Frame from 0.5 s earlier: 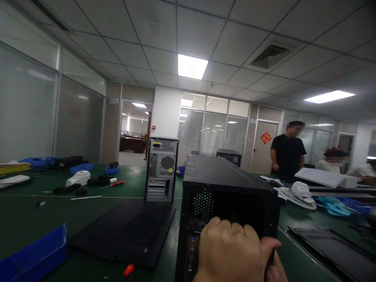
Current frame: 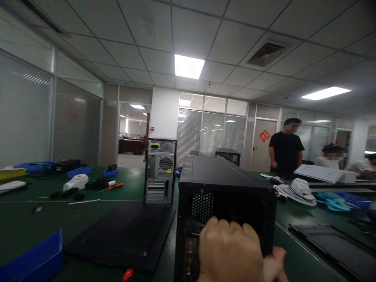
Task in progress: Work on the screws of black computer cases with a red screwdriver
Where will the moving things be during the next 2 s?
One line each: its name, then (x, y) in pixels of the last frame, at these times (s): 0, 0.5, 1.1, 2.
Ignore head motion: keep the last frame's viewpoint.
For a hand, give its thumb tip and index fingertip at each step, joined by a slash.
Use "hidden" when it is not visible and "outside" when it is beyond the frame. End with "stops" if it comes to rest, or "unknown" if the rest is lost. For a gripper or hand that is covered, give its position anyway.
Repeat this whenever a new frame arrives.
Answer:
black computer case: (225, 215) (225, 216) (225, 213) (215, 207)
left hand: (285, 245)/(246, 244) (268, 240)/(245, 243) (271, 238)/(246, 244) (256, 231)/(237, 234)

